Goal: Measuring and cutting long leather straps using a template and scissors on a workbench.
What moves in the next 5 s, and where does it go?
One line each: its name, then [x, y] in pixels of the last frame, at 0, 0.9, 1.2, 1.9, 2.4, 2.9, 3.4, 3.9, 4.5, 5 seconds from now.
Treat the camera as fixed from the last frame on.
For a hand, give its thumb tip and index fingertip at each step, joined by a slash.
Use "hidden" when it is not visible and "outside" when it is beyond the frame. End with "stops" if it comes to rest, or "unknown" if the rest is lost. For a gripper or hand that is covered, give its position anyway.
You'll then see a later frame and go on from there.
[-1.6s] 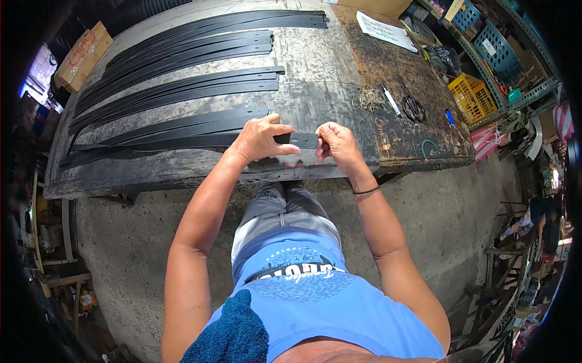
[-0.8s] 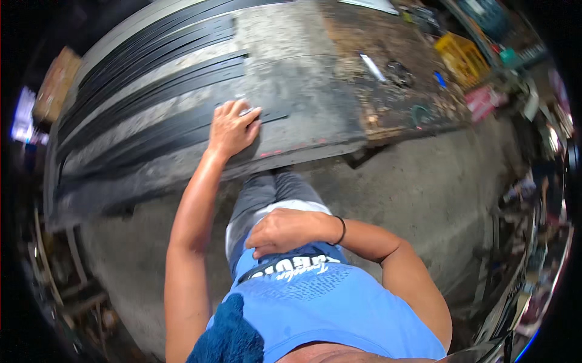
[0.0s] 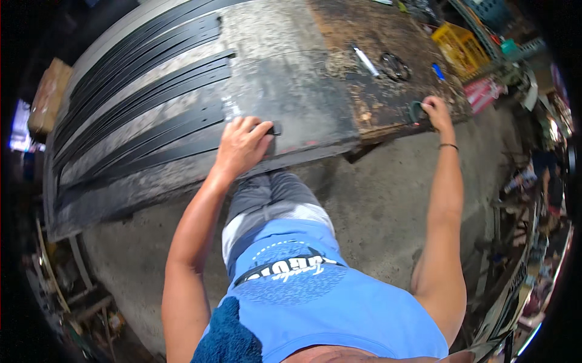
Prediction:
curved green incense coil piece: [414, 105] [357, 225] [367, 211] [368, 229] [426, 199] [314, 99] [295, 102] [294, 103] [294, 103] [311, 90]
left hand: [268, 139]/[270, 126] [280, 140]/[279, 122] [293, 155]/[279, 122] [298, 158]/[278, 118] [296, 158]/[277, 120] [292, 151]/[270, 127] stops
right hand: [424, 105]/[427, 104] [365, 222]/[363, 224] [372, 213]/[371, 215] [375, 230]/[374, 231] [423, 215]/[424, 213] [337, 113]/[337, 111] [312, 114]/[313, 115] [310, 115]/[313, 115] [311, 115]/[313, 116] [330, 106]/[329, 108]

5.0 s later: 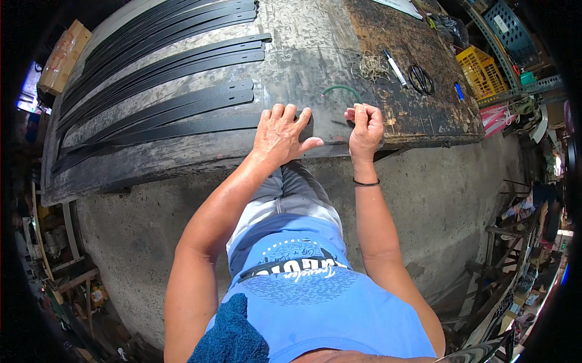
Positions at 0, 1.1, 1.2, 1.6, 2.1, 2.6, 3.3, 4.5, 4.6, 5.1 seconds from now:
black leather strap: [180, 129] [178, 130] [178, 130] [179, 130] [178, 130] [177, 130] [148, 137] [133, 152] [133, 154] [160, 133]
curved green incense coil piece: [344, 87] [326, 97] [326, 97] [341, 89] [349, 85] [351, 84] hidden hidden hidden hidden
left hand: [318, 144]/[306, 112] [311, 138]/[295, 120] [311, 137]/[295, 119] [314, 134]/[307, 113] [301, 124]/[294, 108] [307, 109]/[290, 110] [314, 132]/[296, 110] [250, 137]/[234, 118] [243, 130]/[225, 114] [291, 120]/[275, 102]
right hand: [360, 106]/[358, 108] [341, 112]/[344, 113] [341, 112]/[344, 113] [354, 108]/[355, 112] [363, 106]/[360, 109] [365, 105]/[361, 107] [379, 100]/[373, 99] [460, 182]/[461, 179] [461, 180]/[462, 176] [462, 180]/[456, 175]

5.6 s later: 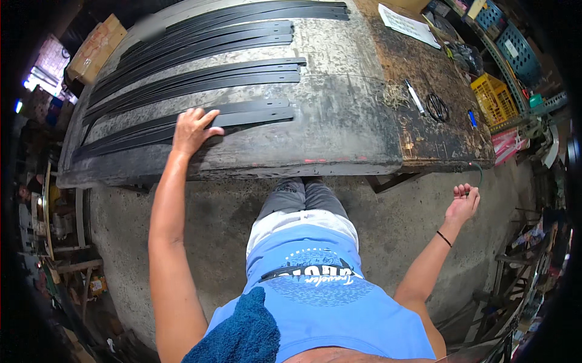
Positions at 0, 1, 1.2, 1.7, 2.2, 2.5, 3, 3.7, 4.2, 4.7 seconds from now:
curved green incense coil piece: [478, 169] [480, 181] [484, 197] [454, 214] [403, 233] [397, 239] [393, 247] [397, 250] [394, 247] [394, 245]
blue terry towel: [240, 331] [249, 191] [259, 215] [251, 243] [265, 229] [270, 232] [304, 297] [309, 300] [277, 198] [272, 185]
left hand: [220, 133]/[216, 112] [255, 255]/[251, 241] [288, 253]/[286, 236] [301, 243]/[313, 220] [321, 205]/[333, 190] [311, 206]/[326, 188] [315, 289]/[345, 270] [338, 305]/[375, 296] [291, 220]/[285, 164] [280, 207]/[266, 153]
right hand: [474, 188]/[471, 188] [480, 196]/[477, 196] [483, 212]/[480, 214] [455, 228]/[451, 230] [410, 241]/[410, 247] [404, 248]/[406, 251] [401, 253]/[399, 257] [404, 256]/[403, 259] [402, 253]/[401, 257] [403, 250]/[402, 255]

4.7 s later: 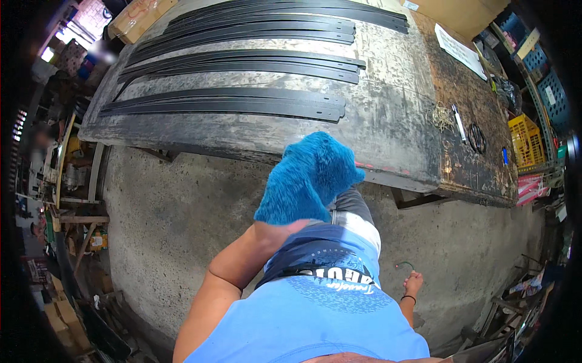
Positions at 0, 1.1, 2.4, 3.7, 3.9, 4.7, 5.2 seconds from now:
black leather strap: [236, 66] [236, 66] [233, 69] [234, 123] [267, 133] [395, 152] [373, 148]
curved green incense coil piece: [406, 263] [413, 246] hidden hidden hidden [400, 272] [394, 272]
blue terry towel: [307, 180] [206, 322] [265, 331] stops
left hand: [340, 203]/[333, 146] outside [326, 86]/[313, 66] [387, 175]/[392, 157] [369, 169]/[378, 151] [406, 167]/[416, 156] [243, 128]/[254, 116]
right hand: [414, 270]/[411, 275] [421, 256]/[419, 261] [418, 265]/[416, 267] [417, 253]/[417, 252] [423, 272]/[424, 269] [401, 273]/[400, 273] [391, 275]/[391, 275]

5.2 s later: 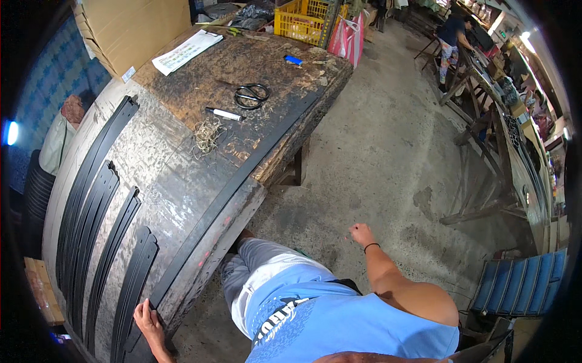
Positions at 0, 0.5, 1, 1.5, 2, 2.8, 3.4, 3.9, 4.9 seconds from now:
black leather strap: [218, 205] [252, 161] [231, 189] [240, 175] [244, 167] [241, 172] stops
curved green incense coil piece: [350, 228] [347, 232] [355, 219] [365, 182] [194, 189] [177, 235] [177, 238] [176, 226] [230, 125]
left hand: [153, 314]/[146, 301] [236, 201]/[227, 185] [165, 299]/[153, 291] [186, 263]/[176, 257] [181, 255]/[180, 256] [179, 255]/[178, 258] [179, 254]/[178, 255] [175, 255]/[174, 257] [152, 184]/[152, 174]
right hand: [352, 231]/[352, 230] [351, 231]/[349, 230] [360, 216]/[360, 218] [373, 187]/[372, 186] [221, 187]/[220, 187] [193, 230]/[195, 228] [192, 232]/[195, 230] [193, 222]/[196, 221] [250, 136]/[251, 139]

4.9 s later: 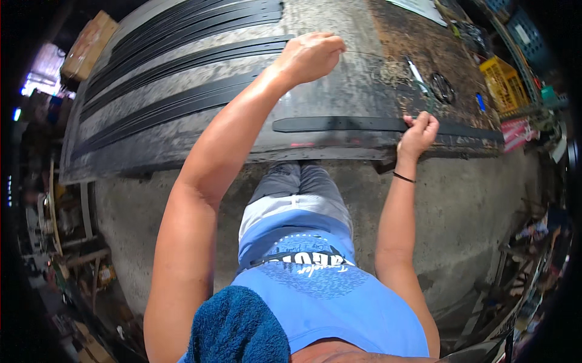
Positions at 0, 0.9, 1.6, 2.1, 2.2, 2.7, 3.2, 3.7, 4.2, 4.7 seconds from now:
black leather strap: [391, 124] [388, 124] [389, 123] [394, 123] [397, 124] [398, 119] stops
curved green incense coil piece: [420, 89] [292, 107] [291, 108] [319, 88] [326, 89] [327, 88] [319, 90] [320, 91] [321, 91] [309, 109]
left hand: [336, 51]/[344, 46] [275, 132]/[261, 128] [275, 133]/[263, 127] [274, 135]/[277, 121] [275, 135]/[277, 120] [277, 119]/[264, 122] [282, 129]/[288, 115] [277, 131]/[279, 124] [280, 133]/[284, 127] [278, 126]/[278, 124]
right hand: [426, 112]/[421, 114] [310, 121]/[314, 120] [311, 121]/[315, 120] [333, 109]/[335, 114] [336, 109]/[339, 114] [342, 110]/[344, 112] [334, 108]/[334, 113] [334, 111]/[335, 116] [337, 108]/[337, 112] [326, 126]/[330, 127]

